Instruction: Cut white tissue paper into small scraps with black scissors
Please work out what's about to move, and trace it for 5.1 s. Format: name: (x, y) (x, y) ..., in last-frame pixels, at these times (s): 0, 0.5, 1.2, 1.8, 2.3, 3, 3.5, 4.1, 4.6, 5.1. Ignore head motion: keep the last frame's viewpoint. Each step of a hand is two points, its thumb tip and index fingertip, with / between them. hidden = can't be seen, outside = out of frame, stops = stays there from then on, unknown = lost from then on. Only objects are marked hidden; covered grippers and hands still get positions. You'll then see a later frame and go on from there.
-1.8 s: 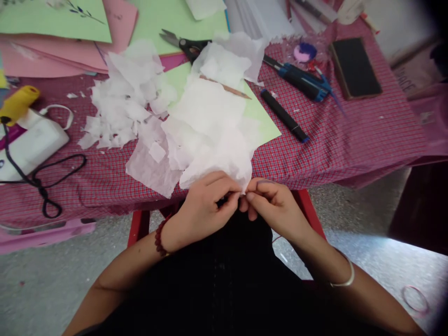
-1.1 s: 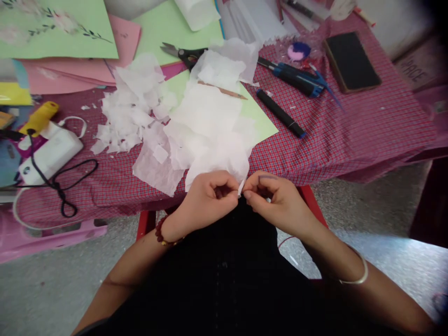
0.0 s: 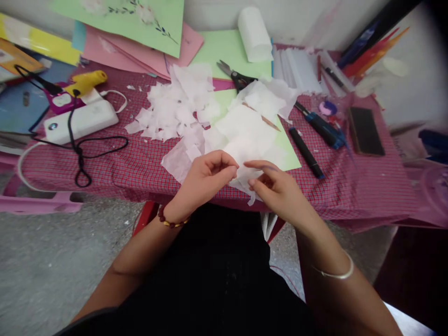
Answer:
white tissue paper sheet: (245, 173) (246, 223) (206, 223) (182, 203) (213, 194) (248, 161) (245, 154) (250, 154) (249, 158) (243, 158)
left hand: (237, 170)/(236, 173) (265, 194)/(250, 185) (213, 193)/(206, 200) (155, 156)/(158, 169) (192, 160)/(197, 161) (245, 126)/(244, 120) (264, 185)/(266, 190) (270, 185)/(266, 186) (268, 190)/(260, 195) (264, 192)/(263, 197)
right hand: (250, 181)/(244, 168) (257, 189)/(274, 208) (219, 234)/(206, 222) (239, 218)/(235, 230) (245, 196)/(245, 193) (272, 184)/(276, 187) (267, 186)/(268, 186) (274, 187)/(270, 185) (269, 192)/(267, 191) (269, 190)/(269, 192)

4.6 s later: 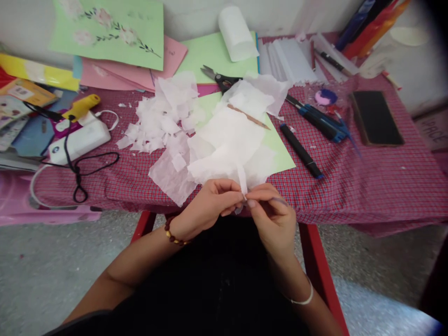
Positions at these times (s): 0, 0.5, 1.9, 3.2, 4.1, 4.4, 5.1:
white tissue paper sheet: (225, 164) (221, 164) (218, 166) (218, 169) stops
left hand: (246, 197)/(239, 204) (243, 199)/(242, 206) (237, 199)/(241, 205) (240, 201)/(240, 204) (233, 204)/(234, 208) (231, 208)/(231, 210) (237, 207)/(234, 207)
right hand: (250, 199)/(245, 199) (251, 197)/(249, 200) (248, 197)/(244, 204) (248, 199)/(247, 204) (247, 201)/(253, 206) (250, 201)/(251, 201) (246, 197)/(246, 202)

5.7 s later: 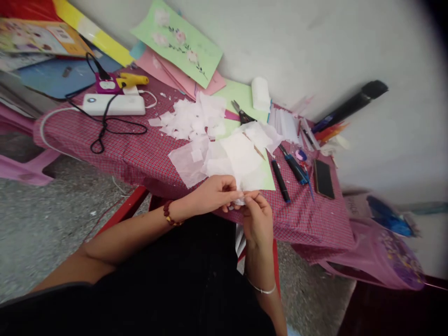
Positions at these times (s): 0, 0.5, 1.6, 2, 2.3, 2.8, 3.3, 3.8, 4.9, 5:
white tissue paper sheet: (230, 170) (233, 167) (239, 179) (237, 176) (242, 178) (244, 182) (244, 185) (247, 186) (253, 190) (254, 190)
left hand: (245, 195)/(235, 198) (236, 203)/(239, 194) (238, 210)/(233, 213) (232, 204)/(234, 196) (246, 210)/(242, 207) (233, 200)/(232, 201) (240, 209)/(237, 213) (246, 206)/(243, 195) (241, 205)/(242, 199) (245, 208)/(246, 202)
right hand: (245, 196)/(245, 203) (242, 196)/(242, 202) (240, 206)/(243, 213) (239, 207)/(242, 214) (242, 208)/(243, 218) (242, 211)/(244, 217) (244, 207)/(248, 215) (242, 208)/(245, 215) (250, 206)/(245, 212) (249, 206)/(248, 216)

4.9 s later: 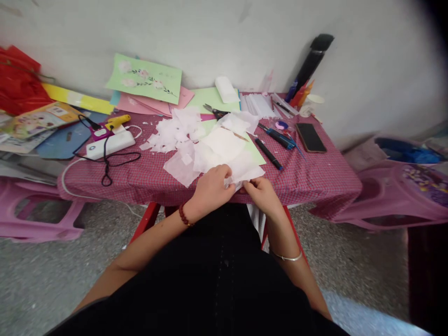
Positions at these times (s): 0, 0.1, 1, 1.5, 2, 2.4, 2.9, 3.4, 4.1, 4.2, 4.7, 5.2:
white tissue paper sheet: (239, 169) (241, 168) (239, 173) (242, 174) (242, 173) (241, 174) (241, 179) (241, 184) (244, 180) (244, 181) (245, 191) (245, 191)
left hand: (233, 184)/(233, 179) (238, 186)/(238, 180) (231, 181)/(231, 184) (241, 181)/(239, 186) (239, 180)/(238, 183) (238, 176)/(236, 179) (244, 189)/(237, 188) (238, 178)/(231, 189) (242, 183)/(241, 177) (242, 178)/(241, 177) (246, 183)/(241, 189) (245, 182)/(242, 173)
right hand: (243, 183)/(241, 191) (242, 183)/(244, 192) (243, 184)/(244, 189) (238, 184)/(236, 182) (240, 182)/(237, 183) (241, 180)/(239, 184) (246, 177)/(246, 185) (244, 178)/(246, 180) (249, 178)/(248, 186) (248, 178)/(249, 187) (251, 174)/(251, 183) (254, 172)/(254, 185)

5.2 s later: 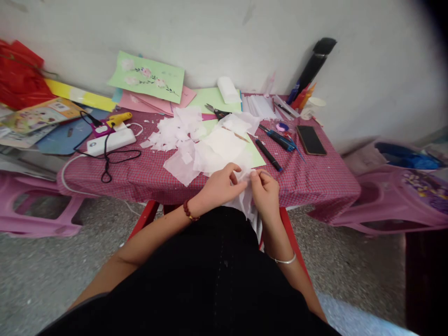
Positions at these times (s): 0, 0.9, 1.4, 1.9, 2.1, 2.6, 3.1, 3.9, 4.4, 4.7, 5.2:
white tissue paper sheet: (244, 191) (247, 190) (243, 185) (247, 172) (248, 170) (244, 171) (239, 169) (239, 175) (234, 176) (230, 177) (225, 205)
left hand: (244, 182)/(241, 174) (242, 181)/(233, 190) (251, 169)/(240, 181) (247, 175)/(241, 177) (246, 178)/(240, 185) (242, 159)/(231, 166) (227, 160)/(224, 165) (232, 170)/(233, 166) (225, 156)/(237, 148) (224, 179)/(248, 130) (215, 189)/(220, 191)
right hand: (253, 173)/(254, 185) (253, 175)/(253, 181) (256, 172)/(259, 179) (246, 177)/(251, 178) (252, 173)/(253, 171) (251, 166)/(252, 165) (247, 169)/(252, 170) (236, 185)/(233, 170) (244, 174)/(238, 151) (244, 177)/(234, 147) (237, 194)/(217, 169)

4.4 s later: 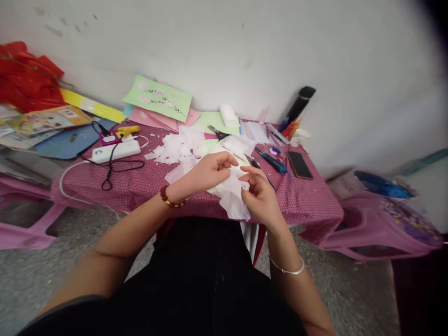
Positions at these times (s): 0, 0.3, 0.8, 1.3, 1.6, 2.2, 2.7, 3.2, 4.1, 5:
white tissue paper sheet: (234, 192) (232, 193) (225, 218) (227, 230) (223, 234) (219, 191) (223, 213) (208, 207) (212, 209) (222, 210)
left hand: (228, 173)/(238, 168) (227, 194)/(249, 155) (217, 202)/(222, 205) (223, 215)/(221, 215) (224, 218)/(222, 220) (214, 189)/(212, 191) (219, 207)/(233, 202) (211, 186)/(216, 185) (221, 187)/(207, 197) (228, 209)/(218, 216)
right hand: (243, 190)/(239, 170) (243, 193)/(237, 167) (236, 209)/(221, 184) (235, 214)/(225, 190) (234, 214)/(226, 195) (243, 197)/(239, 191) (225, 199)/(230, 190) (232, 192)/(235, 194) (228, 199)/(237, 211) (231, 199)/(230, 197)

